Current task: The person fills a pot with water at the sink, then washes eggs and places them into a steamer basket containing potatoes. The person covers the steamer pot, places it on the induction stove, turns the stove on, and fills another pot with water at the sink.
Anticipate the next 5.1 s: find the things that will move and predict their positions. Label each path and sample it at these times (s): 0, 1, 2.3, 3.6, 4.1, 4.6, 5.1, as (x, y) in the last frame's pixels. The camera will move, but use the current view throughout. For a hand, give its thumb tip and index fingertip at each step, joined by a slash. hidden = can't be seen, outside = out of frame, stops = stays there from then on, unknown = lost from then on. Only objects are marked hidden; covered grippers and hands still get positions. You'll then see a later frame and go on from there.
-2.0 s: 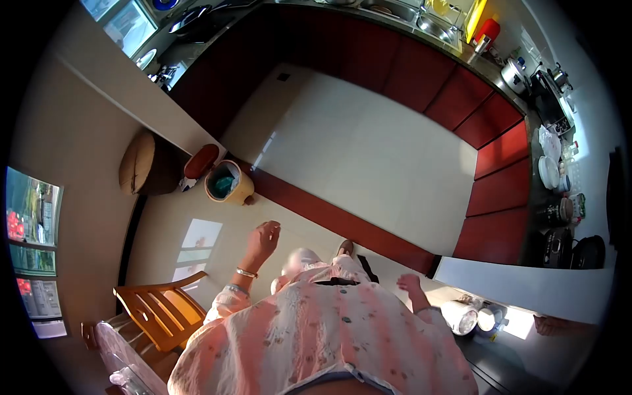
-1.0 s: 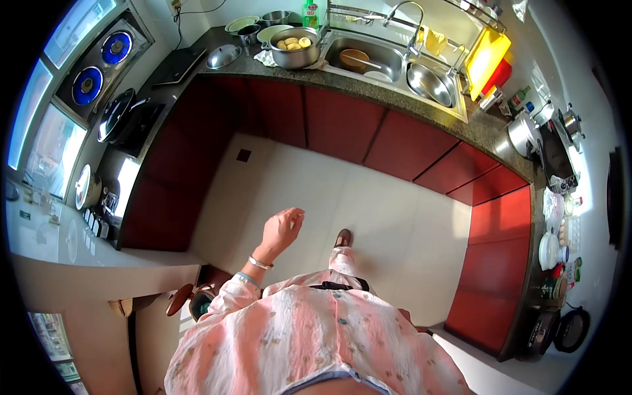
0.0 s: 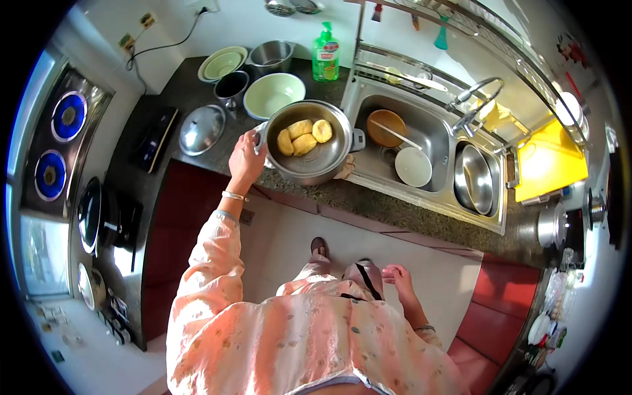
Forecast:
steel two-handled steamer pot: (309, 148) (309, 148) (323, 143) (433, 150) (433, 139) (432, 132) (429, 133)
perforated steel steamer basket with potatoes: (307, 138) (309, 137) (218, 151) (225, 139) stops
left hand: (264, 148)/(254, 136) (271, 127)/(267, 119) (198, 172)/(194, 174) (414, 164)/(413, 159) (421, 151)/(412, 150) (418, 143)/(406, 145) (413, 148)/(403, 147)
right hand: (393, 268)/(388, 267) (392, 238)/(386, 238) (355, 161)/(355, 161) (471, 163)/(459, 169) (479, 119)/(476, 120) (480, 134)/(478, 131) (468, 152)/(463, 151)

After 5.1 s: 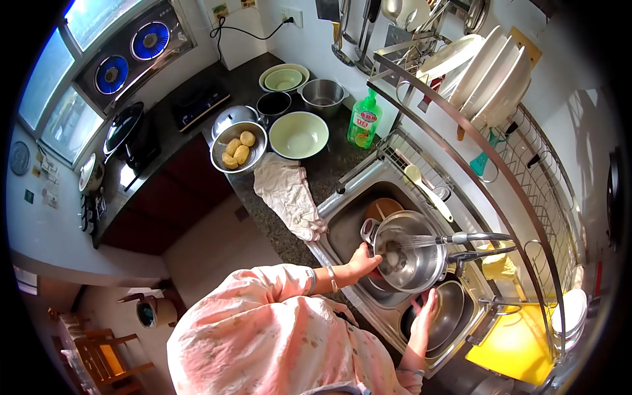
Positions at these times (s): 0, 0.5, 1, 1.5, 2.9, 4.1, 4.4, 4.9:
right hand: (434, 291)/(433, 286) (408, 287)/(409, 283) (404, 288)/(407, 283) (405, 289)/(413, 284) (406, 289)/(415, 283) (403, 289)/(411, 284) stops

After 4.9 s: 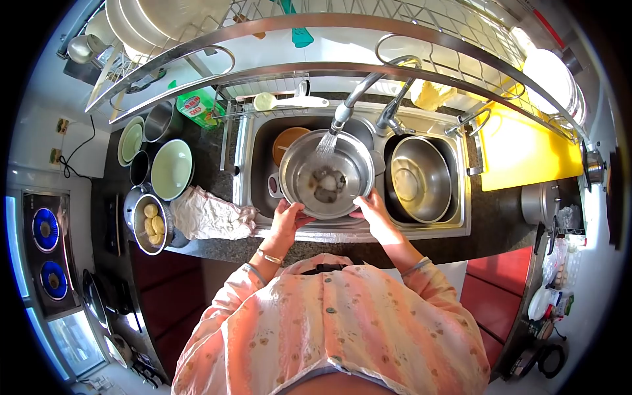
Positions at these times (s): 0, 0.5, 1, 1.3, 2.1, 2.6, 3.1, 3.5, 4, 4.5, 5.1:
right hand: (355, 198)/(358, 187) (357, 196)/(360, 185) (357, 197)/(362, 184) (358, 197)/(364, 185) (358, 196)/(363, 182) (359, 193)/(366, 181) (357, 196)/(363, 183) (380, 180)/(393, 170) (395, 143)/(417, 132) stops

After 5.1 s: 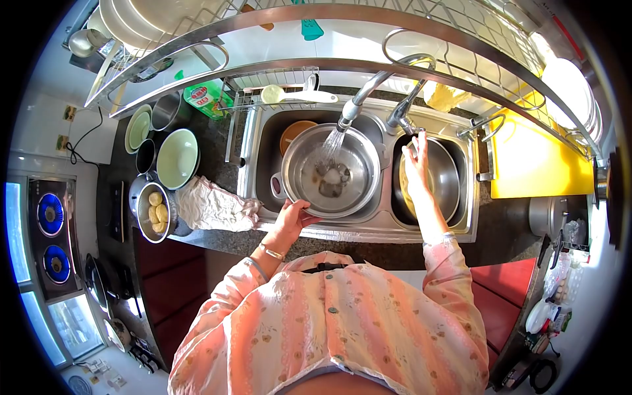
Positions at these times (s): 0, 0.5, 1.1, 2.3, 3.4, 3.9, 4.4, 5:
steel two-handled steamer pot: (331, 171) (334, 170) (332, 172) (304, 232) (315, 249) (311, 251) (303, 262) (302, 270)
perforated steel steamer basket with potatoes: (155, 212) (155, 212) (155, 212) (155, 212) (170, 231) (276, 257) (298, 265) (299, 271)
left hand: (306, 202)/(308, 198) (308, 202)/(310, 198) (307, 204)/(310, 198) (192, 262)/(202, 256) (156, 260)/(163, 256) (230, 266)/(235, 264) (253, 275)/(253, 275) (252, 253)/(258, 250)
right hand: (403, 148)/(424, 130) (404, 145)/(423, 130) (403, 130)/(422, 114) (334, 257)/(337, 253) (330, 286)/(335, 278) (345, 286)/(354, 275) (345, 282)/(347, 273) (343, 275)/(347, 268)

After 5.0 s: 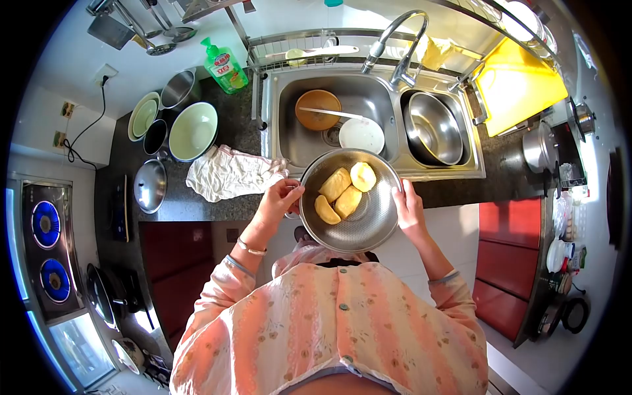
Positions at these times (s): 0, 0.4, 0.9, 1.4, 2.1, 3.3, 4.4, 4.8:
left hand: (300, 186)/(302, 187) (303, 190)/(300, 187) (304, 187)/(306, 184) (312, 186)/(301, 176) (299, 190)/(290, 181) (513, 246)/(526, 233) (571, 211)/(576, 207) (575, 209)/(578, 205)
right hand: (396, 189)/(397, 184) (396, 187)/(395, 176) (386, 178)/(393, 162) (386, 180)/(387, 159) (401, 178)/(410, 158) (498, 279)/(497, 273) (570, 250)/(570, 250) (580, 229)/(579, 232)

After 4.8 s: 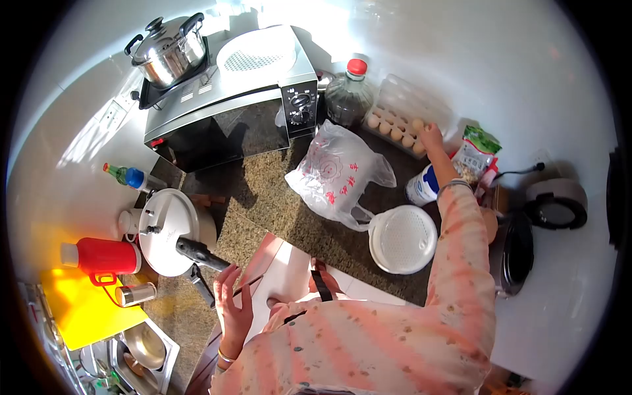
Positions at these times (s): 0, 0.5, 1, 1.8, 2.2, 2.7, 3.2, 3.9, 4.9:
light brown egg: (419, 125) (417, 119) (417, 120) hidden hidden hidden (225, 367) outside outside
light brown egg: hidden hidden hidden hidden hidden hidden hidden outside (111, 333)
left hand: (246, 286)/(240, 272) (274, 264)/(270, 248) (299, 244)/(300, 229) (309, 244)/(312, 229) (303, 254)/(302, 242) (288, 275)/(284, 265) (244, 384)/(216, 372) outside outside
right hand: (419, 125)/(426, 124) (414, 120)/(426, 120) (413, 122)/(421, 120) (424, 132)/(423, 127) (421, 129)/(423, 126) (405, 110)/(400, 99) (231, 357)/(228, 344) outside (101, 339)/(104, 336)

